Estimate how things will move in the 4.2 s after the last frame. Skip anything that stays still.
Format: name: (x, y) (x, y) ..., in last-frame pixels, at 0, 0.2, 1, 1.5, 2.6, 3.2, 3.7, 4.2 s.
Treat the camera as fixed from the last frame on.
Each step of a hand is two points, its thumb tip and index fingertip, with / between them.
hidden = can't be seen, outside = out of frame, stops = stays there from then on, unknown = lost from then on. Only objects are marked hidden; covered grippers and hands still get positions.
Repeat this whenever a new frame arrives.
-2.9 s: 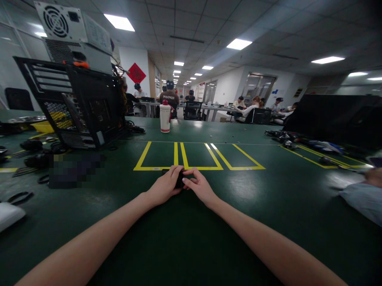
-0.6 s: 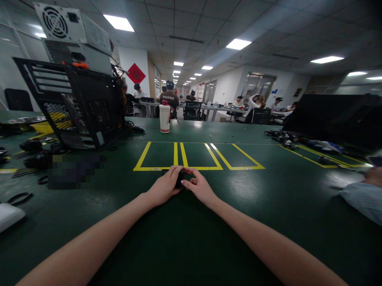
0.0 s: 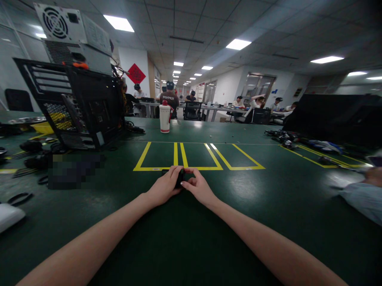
right hand: (183, 183)/(183, 171) (182, 184)/(183, 173) (183, 181)/(183, 172) (184, 181)/(183, 173) (182, 184)/(182, 173) (182, 183)/(181, 172) (183, 181)/(183, 170) (188, 178)/(189, 170)

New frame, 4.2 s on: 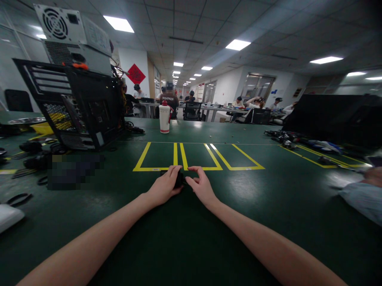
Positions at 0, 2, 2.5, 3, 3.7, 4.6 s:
small black device: (179, 178) hidden hidden (107, 226) (184, 187) (184, 187)

